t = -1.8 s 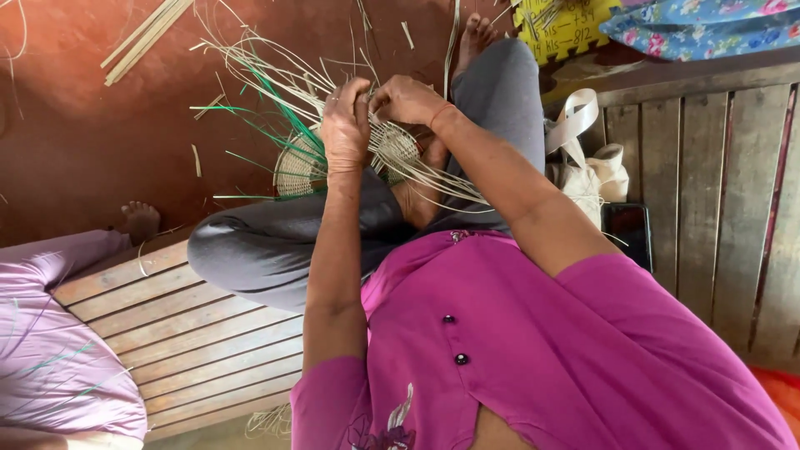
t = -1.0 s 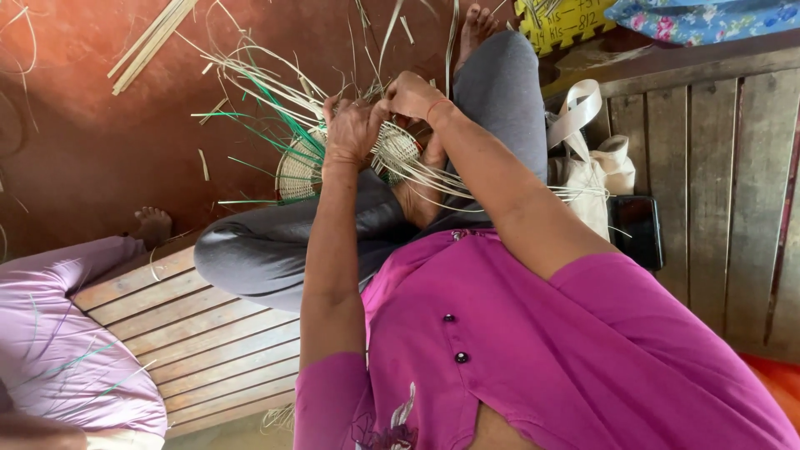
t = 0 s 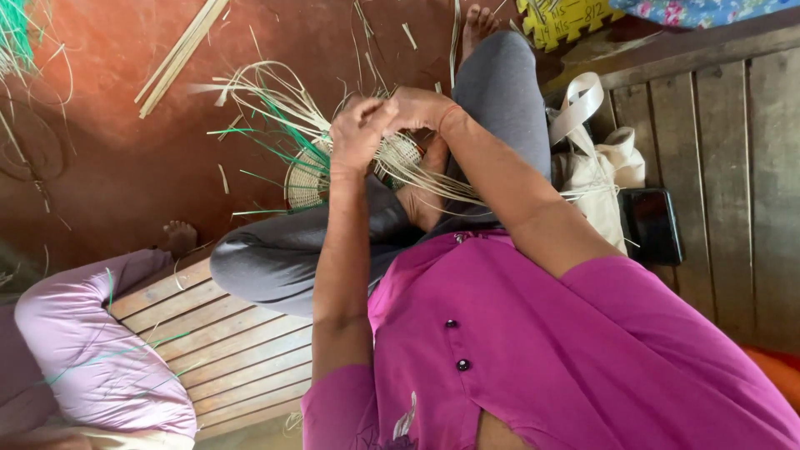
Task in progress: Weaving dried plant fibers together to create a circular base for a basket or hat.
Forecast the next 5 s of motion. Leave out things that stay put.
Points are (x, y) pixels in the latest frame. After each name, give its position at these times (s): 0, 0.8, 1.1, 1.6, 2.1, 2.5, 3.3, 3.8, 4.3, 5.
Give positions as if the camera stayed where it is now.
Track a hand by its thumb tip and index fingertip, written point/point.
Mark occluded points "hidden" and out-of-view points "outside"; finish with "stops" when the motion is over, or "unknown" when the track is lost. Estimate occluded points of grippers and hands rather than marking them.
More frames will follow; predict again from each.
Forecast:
left hand: (393, 108)/(385, 107) (381, 105)/(370, 124) (384, 121)/(381, 132) (392, 105)/(379, 124) (380, 108)/(365, 119) (385, 110)/(380, 110) (380, 108)/(365, 134) (382, 126)/(378, 126) (315, 149)/(301, 137) (393, 164)/(390, 162)
right hand: (385, 134)/(387, 128) (396, 127)/(396, 131) (396, 127)/(392, 129) (393, 119)/(398, 125) (390, 130)/(390, 132) (385, 133)/(387, 130) (383, 133)/(387, 135) (387, 123)/(386, 127) (399, 143)/(399, 136) (399, 150)/(388, 131)

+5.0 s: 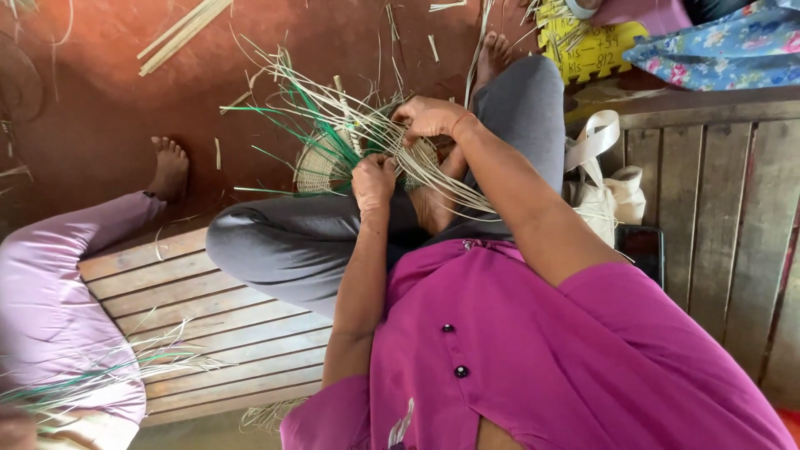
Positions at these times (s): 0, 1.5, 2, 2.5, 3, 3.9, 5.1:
woven basket base with long cream fibers: (411, 153) (411, 146) (413, 142) (412, 133) (422, 142) (414, 153) (412, 154)
left hand: (391, 163)/(388, 162) (283, 173)/(277, 170) (233, 207)/(237, 204) (227, 239)/(236, 237) (225, 271)/(231, 267) (401, 152)/(398, 142) (389, 148)/(389, 137)
right hand: (403, 149)/(394, 129) (403, 118)/(404, 112) (409, 111)/(408, 112) (418, 110)/(417, 109) (427, 118)/(430, 126) (421, 135)/(418, 126) (410, 152)/(410, 143)

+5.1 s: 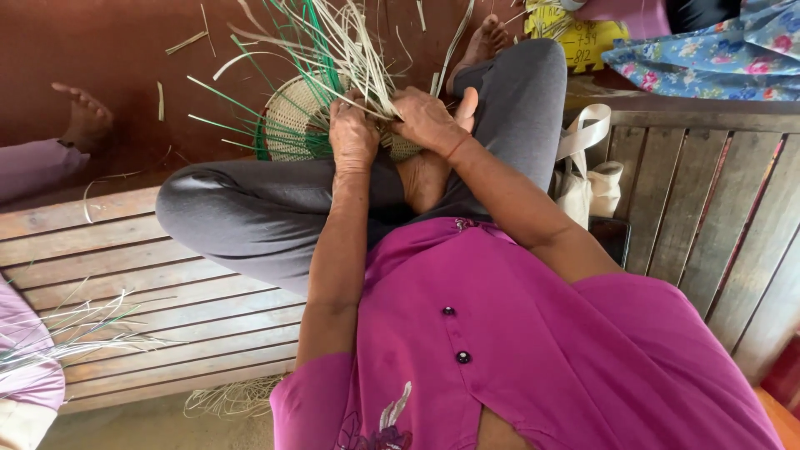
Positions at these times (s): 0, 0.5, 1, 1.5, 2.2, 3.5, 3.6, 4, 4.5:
woven basket base with long cream fibers: (391, 129) (395, 128) (387, 128) (377, 127) (372, 127) stops
left hand: (367, 118)/(368, 106) (390, 126)/(382, 106) (373, 121)/(369, 125) (368, 121)/(359, 119) (368, 127)/(358, 119) (356, 121)/(346, 121) (357, 122)/(349, 122) (357, 130)/(346, 130) (353, 129)/(350, 115)
right hand: (391, 125)/(392, 116) (389, 109)/(393, 101) (380, 128)/(390, 121) (368, 116)/(380, 109) (353, 97)/(360, 94) (370, 119)/(374, 114) (373, 118)/(376, 114) (382, 111)/(377, 106) (367, 102)/(372, 102)

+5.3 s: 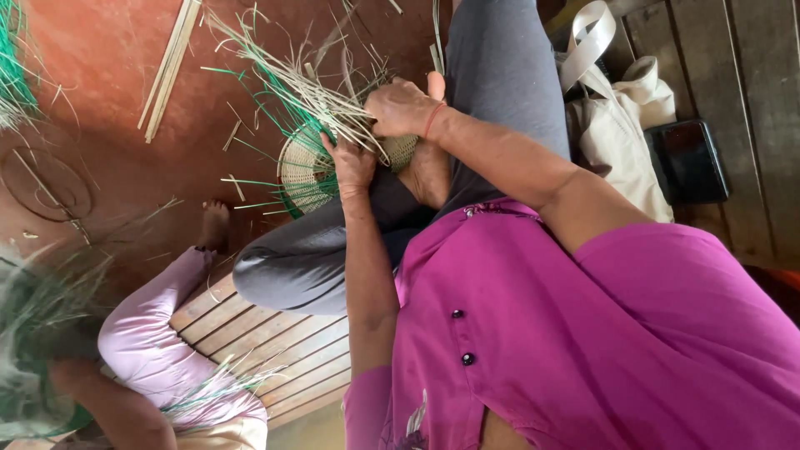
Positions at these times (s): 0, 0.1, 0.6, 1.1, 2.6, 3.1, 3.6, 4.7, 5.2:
right hand: (380, 126)/(383, 120) (376, 125)/(380, 120) (364, 114)/(366, 115) (379, 131)/(386, 124) (385, 122)/(386, 119) (391, 124)/(398, 118) (390, 104)/(390, 108) (379, 119)/(380, 113) (404, 132)/(383, 122)

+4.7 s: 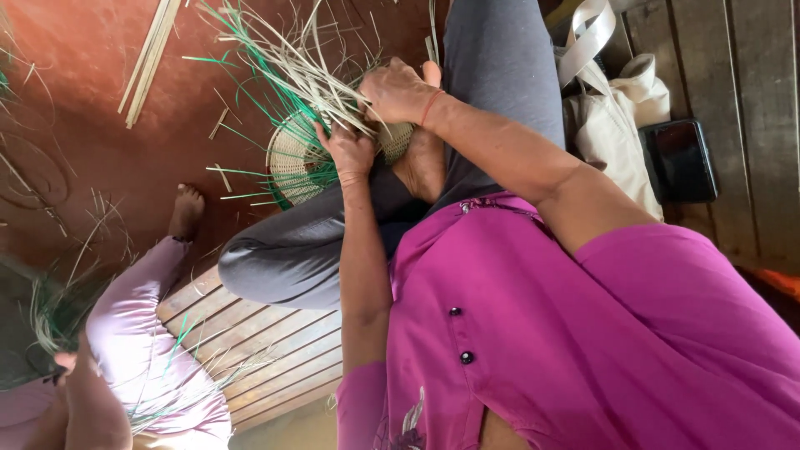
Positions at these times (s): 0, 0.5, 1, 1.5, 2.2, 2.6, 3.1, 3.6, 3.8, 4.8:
left hand: (362, 128)/(359, 119) (368, 119)/(361, 129) (373, 124)/(361, 117) (365, 119)/(358, 126) (363, 124)/(360, 123) (366, 122)/(361, 119) (362, 122)/(360, 128) (370, 114)/(363, 119) (368, 115)/(360, 118) (373, 110)/(364, 110)
right hand: (374, 112)/(376, 105) (401, 125)/(379, 114) (358, 101)/(364, 102) (388, 108)/(388, 109) (377, 104)/(378, 105) (372, 99)/(374, 103) (378, 104)/(376, 101) (387, 101)/(372, 104) (359, 94)/(358, 98) (355, 90)/(354, 87)

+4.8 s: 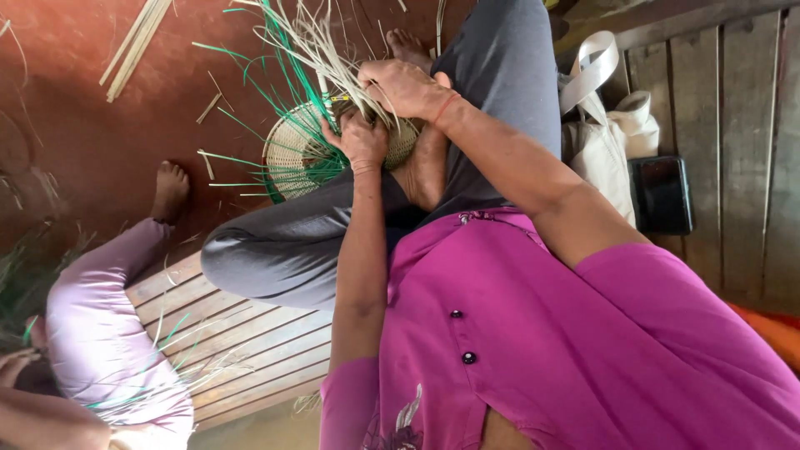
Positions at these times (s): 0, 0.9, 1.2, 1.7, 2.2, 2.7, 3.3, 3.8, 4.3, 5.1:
left hand: (380, 112)/(370, 112) (377, 115)/(370, 110) (355, 97)/(357, 103) (299, 36)/(294, 40) (172, 31)/(137, 34) (389, 112)/(383, 82) (375, 81)/(378, 63) (386, 81)/(382, 111) (377, 94)/(364, 103) (398, 80)/(406, 87)
right hand: (370, 89)/(370, 86) (393, 108)/(394, 107) (373, 99)/(376, 97) (418, 181)/(426, 197) (626, 263)/(626, 258) (436, 101)/(433, 82) (387, 104)/(387, 107) (390, 94)/(401, 105) (397, 112)/(401, 121) (392, 107)/(398, 114)

